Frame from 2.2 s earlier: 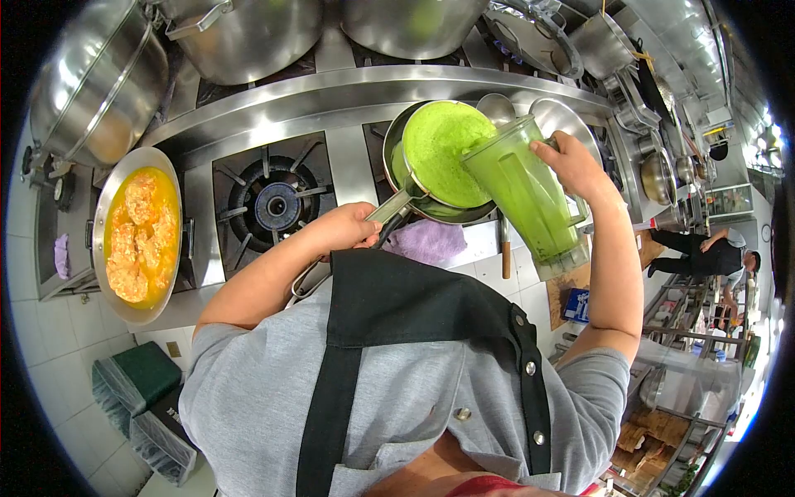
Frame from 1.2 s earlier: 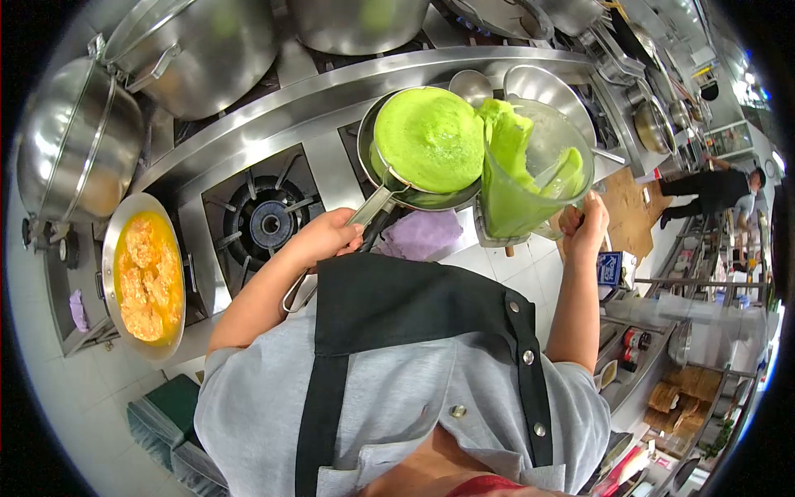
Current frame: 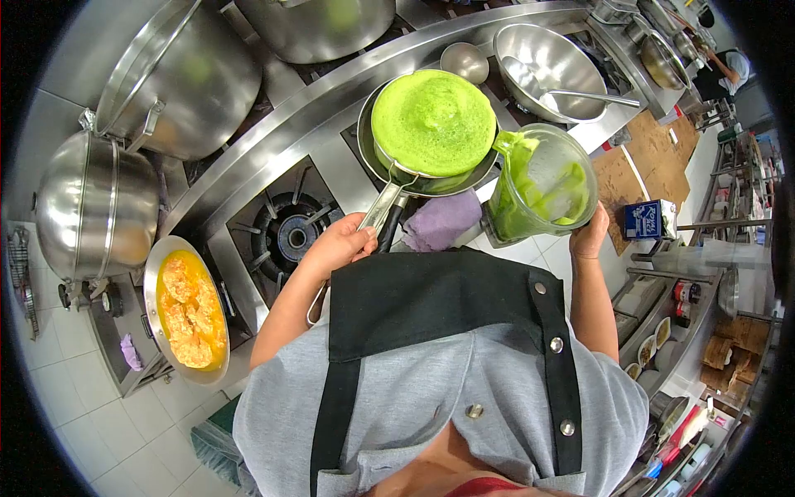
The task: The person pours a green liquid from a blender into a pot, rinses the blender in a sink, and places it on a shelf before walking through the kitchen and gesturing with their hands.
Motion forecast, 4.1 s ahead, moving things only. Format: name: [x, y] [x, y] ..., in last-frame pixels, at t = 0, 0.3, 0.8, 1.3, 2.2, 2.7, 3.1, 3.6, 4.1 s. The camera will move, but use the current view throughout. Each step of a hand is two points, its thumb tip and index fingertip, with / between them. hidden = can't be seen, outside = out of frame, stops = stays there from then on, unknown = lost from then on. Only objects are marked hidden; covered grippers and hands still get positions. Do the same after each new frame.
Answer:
right hand: [597, 201]/[581, 194] [598, 202]/[582, 199] [598, 203]/[582, 200] [598, 205]/[582, 200] [589, 208]/[582, 203] [598, 207]/[581, 199] [586, 210]/[586, 202] stops

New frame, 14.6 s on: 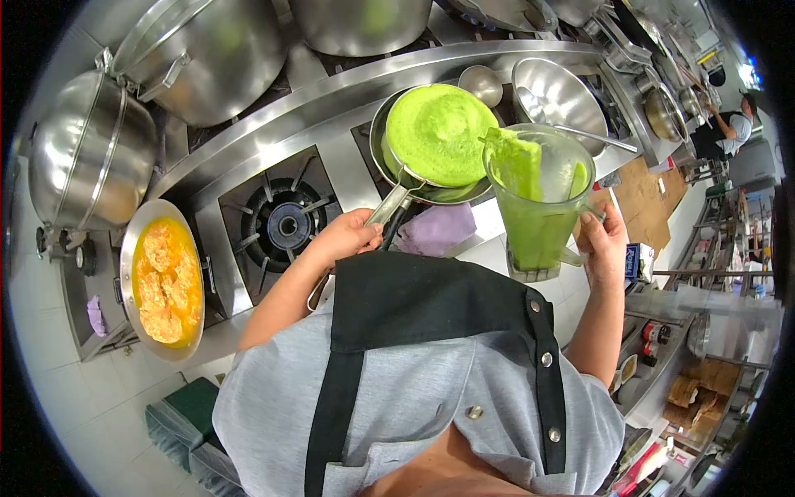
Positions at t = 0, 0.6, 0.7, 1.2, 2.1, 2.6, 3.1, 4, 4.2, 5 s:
clear blender jar: [539, 199] [543, 174] [542, 170] [526, 155] [519, 145] [515, 144] [518, 143] stops
right hand: [586, 213]/[590, 214] [590, 151]/[593, 154] [585, 138]/[587, 143] [549, 107]/[568, 123] [518, 95]/[538, 98] [512, 91]/[532, 96] stops

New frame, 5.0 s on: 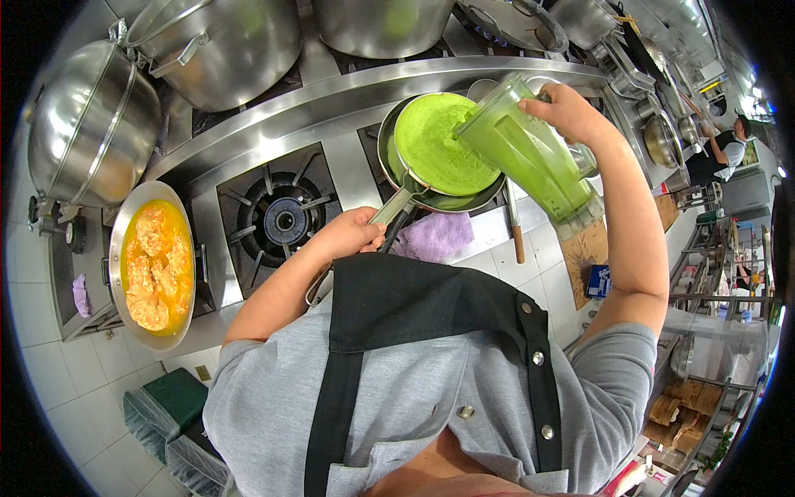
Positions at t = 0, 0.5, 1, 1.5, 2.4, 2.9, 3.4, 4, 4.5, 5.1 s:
clear blender jar: [529, 154] [528, 153] [528, 153] [527, 155] [526, 152] [518, 152] [519, 151] [527, 144] [545, 177] [531, 186]
right hand: [523, 106]/[544, 110] [523, 105]/[544, 109] [521, 104]/[542, 110] [519, 106]/[541, 107] [520, 105]/[540, 102] [506, 105]/[531, 107] [507, 103]/[531, 105] [567, 130]/[573, 146] [599, 198]/[597, 208] [560, 154]/[570, 166]

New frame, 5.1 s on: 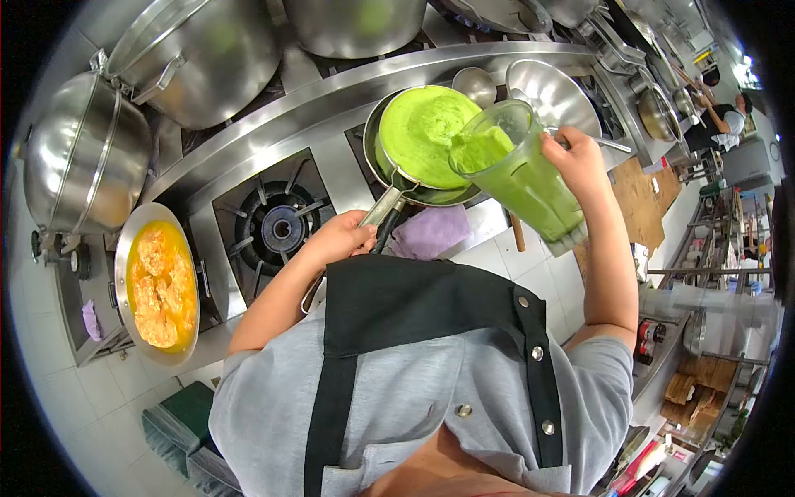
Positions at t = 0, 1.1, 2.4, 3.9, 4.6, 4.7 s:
clear blender jar: [519, 174] [502, 124] [488, 88] [587, 167] [574, 177] [573, 176]
right hand: [546, 138]/[560, 149] [483, 84]/[501, 76] [443, 66]/[450, 51] [625, 196]/[617, 202] [600, 216]/[590, 220] [598, 215]/[589, 219]

